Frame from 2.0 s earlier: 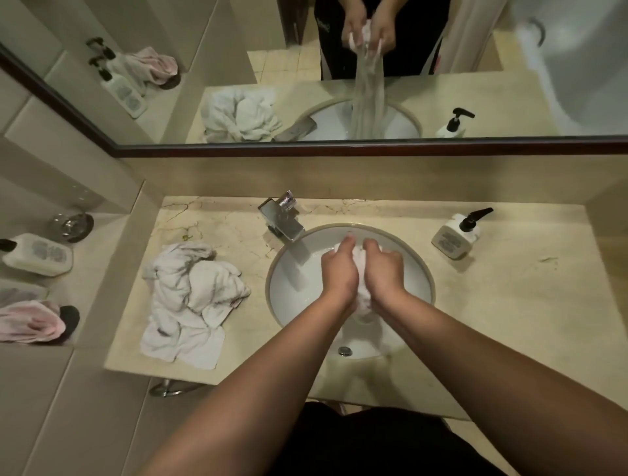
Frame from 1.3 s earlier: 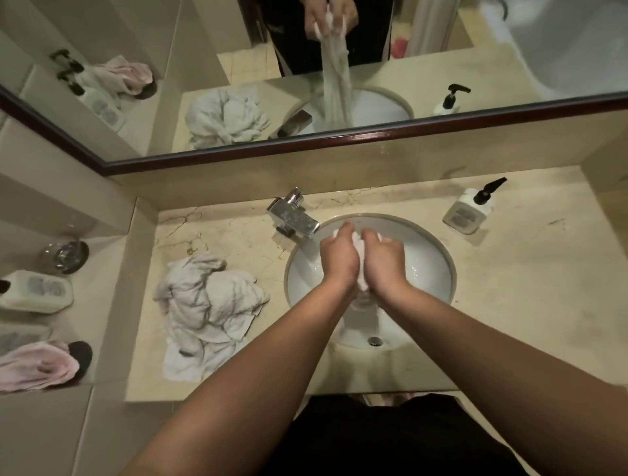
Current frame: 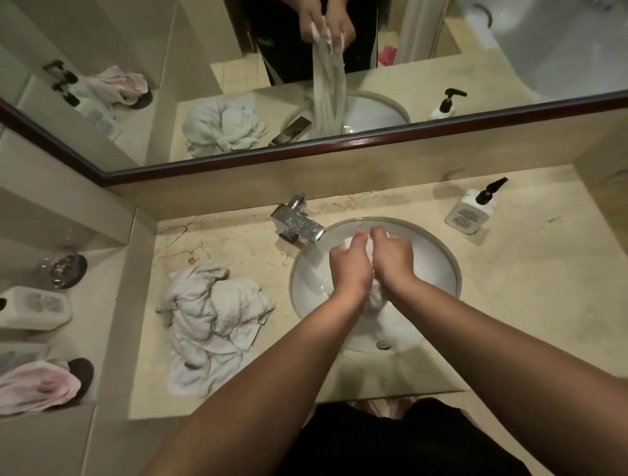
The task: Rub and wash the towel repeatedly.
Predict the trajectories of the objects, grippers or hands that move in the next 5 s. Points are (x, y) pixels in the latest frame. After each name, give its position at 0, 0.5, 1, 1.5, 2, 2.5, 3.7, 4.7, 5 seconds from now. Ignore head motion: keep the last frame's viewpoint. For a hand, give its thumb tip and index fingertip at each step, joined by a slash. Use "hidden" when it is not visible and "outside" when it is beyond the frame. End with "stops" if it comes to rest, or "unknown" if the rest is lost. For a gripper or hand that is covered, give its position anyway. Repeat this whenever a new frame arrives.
wet white towel: (375, 283) (362, 285) (370, 278) (367, 275) (369, 275) (376, 272) (378, 253) (367, 255) (363, 256)
left hand: (362, 236)/(370, 248) (352, 242)/(365, 254) (351, 261)/(340, 264) (344, 283)/(328, 277) (347, 260)/(353, 270) (354, 249)/(359, 267) (361, 221)/(384, 241) (356, 225)/(369, 238) (354, 218)/(367, 231)
right hand: (372, 230)/(366, 250) (362, 246)/(360, 269) (382, 254)/(384, 260) (387, 277)/(392, 273) (379, 255)/(376, 269) (392, 232)/(390, 253) (383, 209)/(376, 234) (362, 227)/(358, 248) (361, 224)/(361, 247)

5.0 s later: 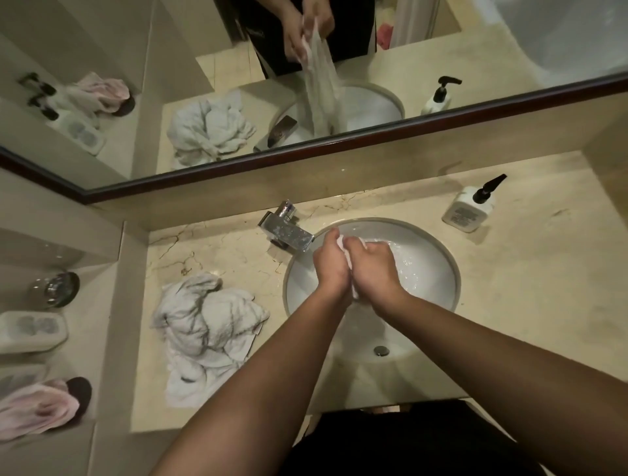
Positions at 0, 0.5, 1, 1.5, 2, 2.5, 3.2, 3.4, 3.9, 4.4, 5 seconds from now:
wet white towel: (350, 273) (371, 277) (362, 273) (376, 280) (382, 285) (361, 274) (355, 280) (357, 290) (358, 282) (367, 281) (369, 280)
left hand: (340, 231)/(354, 245) (353, 235)/(374, 248) (347, 239)/(363, 253) (360, 244)/(374, 260) (367, 252)/(382, 267) (354, 236)/(368, 254) (346, 245)/(362, 261) (347, 236)/(359, 253) (350, 237)/(365, 254) (352, 236)/(365, 251) (356, 232)/(373, 245)
right hand: (346, 240)/(346, 264) (374, 228)/(371, 251) (368, 246)/(364, 268) (377, 242)/(367, 260) (386, 245)/(377, 268) (366, 243)/(356, 267) (359, 250)/(348, 272) (361, 244)/(352, 267) (361, 242)/(352, 266) (370, 233)/(361, 256) (371, 224)/(364, 248)

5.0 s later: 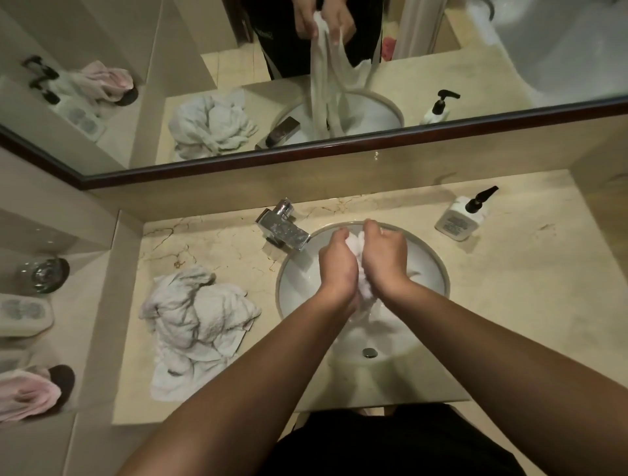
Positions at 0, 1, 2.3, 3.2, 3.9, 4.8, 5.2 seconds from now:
wet white towel: (362, 277) (367, 260) (356, 287) (352, 281) (358, 292) (399, 312) (399, 284)
left hand: (352, 230)/(368, 244) (352, 226)/(368, 234) (337, 276)/(329, 277) (322, 287)/(322, 291) (329, 274)/(339, 280) (376, 248)/(387, 267) (367, 252)/(383, 268)
right hand: (368, 223)/(359, 246) (370, 211)/(366, 238) (376, 271)/(382, 270) (371, 272)/(380, 284) (377, 267)/(376, 279) (387, 239)/(393, 276) (380, 251)/(382, 282)

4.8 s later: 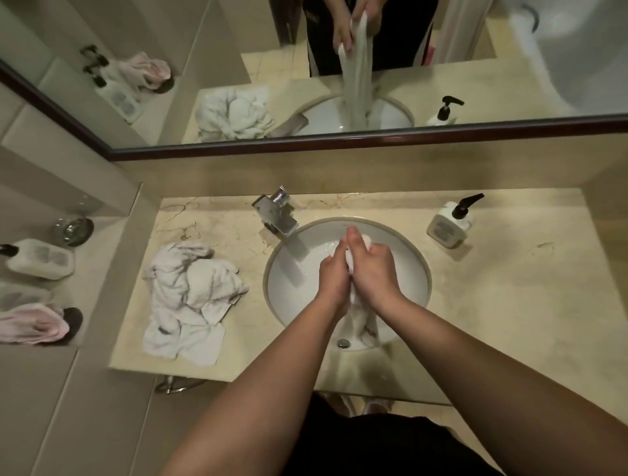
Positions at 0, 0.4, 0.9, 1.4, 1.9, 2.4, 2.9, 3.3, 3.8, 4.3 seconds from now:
wet white towel: (357, 299) (362, 274) (350, 284) (344, 274) (356, 287) (367, 280) (347, 284) (342, 271) (346, 263) (357, 280)
left hand: (346, 238)/(358, 259) (337, 240)/(347, 257) (334, 233)/(345, 250) (329, 232)/(344, 246) (341, 228)/(357, 242) (357, 232)/(364, 247) (338, 229)/(348, 241) (330, 225)/(348, 239) (302, 241)/(305, 253) (338, 246)/(357, 263)
right hand: (352, 229)/(352, 263) (346, 240)/(348, 271) (346, 240)/(346, 264) (342, 237)/(339, 261) (351, 225)/(349, 247) (365, 217)/(360, 237) (349, 228)/(343, 253) (350, 230)/(343, 252) (365, 235)/(381, 238) (368, 241)/(356, 249)

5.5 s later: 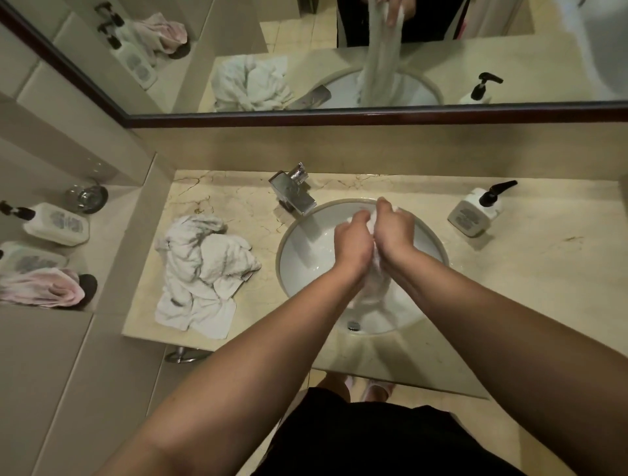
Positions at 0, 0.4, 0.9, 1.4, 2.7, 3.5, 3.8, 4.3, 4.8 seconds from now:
wet white towel: (375, 267) (363, 263) (340, 259) (353, 240) (359, 256) (356, 261) (359, 264) (369, 247) (358, 252)
left hand: (365, 213)/(373, 225) (352, 210)/(363, 218) (333, 210)/(342, 215) (346, 212)/(353, 222) (335, 237)/(333, 237) (334, 250)/(346, 261) (333, 235)/(335, 253) (341, 206)/(342, 227) (346, 211)/(357, 228)
right hand: (379, 198)/(371, 218) (364, 202)/(355, 220) (341, 215)/(337, 238) (356, 200)/(349, 220) (378, 234)/(387, 237) (375, 249)/(370, 259) (374, 251)/(370, 258) (387, 221)/(384, 232) (363, 208)/(359, 234)

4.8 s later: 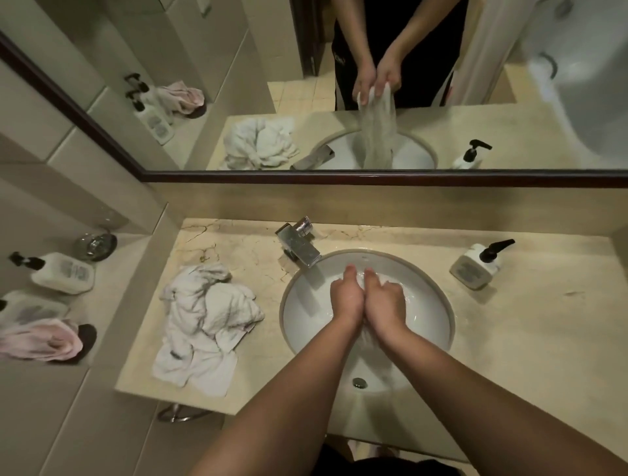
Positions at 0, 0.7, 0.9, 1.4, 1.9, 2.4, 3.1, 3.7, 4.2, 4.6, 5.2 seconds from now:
wet white towel: (364, 309) (374, 308) (357, 301) (376, 303) (368, 299) (370, 301) (373, 309) (395, 322) (376, 305) (371, 295) (361, 303)
left hand: (352, 267)/(363, 284) (367, 264)/(379, 279) (351, 256)/(359, 269) (370, 262)/(384, 278) (360, 255)/(370, 270) (363, 259)/(374, 273) (365, 265)/(377, 277) (384, 270)/(400, 286) (364, 262)/(375, 273) (359, 271)/(373, 286) (332, 306)/(326, 302)
right hand: (369, 266)/(365, 290) (380, 256)/(372, 277) (364, 265)/(359, 284) (385, 256)/(375, 271) (370, 254)/(362, 275) (370, 262)/(363, 284) (377, 269)/(372, 292) (400, 257)/(392, 277) (378, 256)/(370, 276) (384, 252)/(380, 273) (382, 314)/(392, 308)

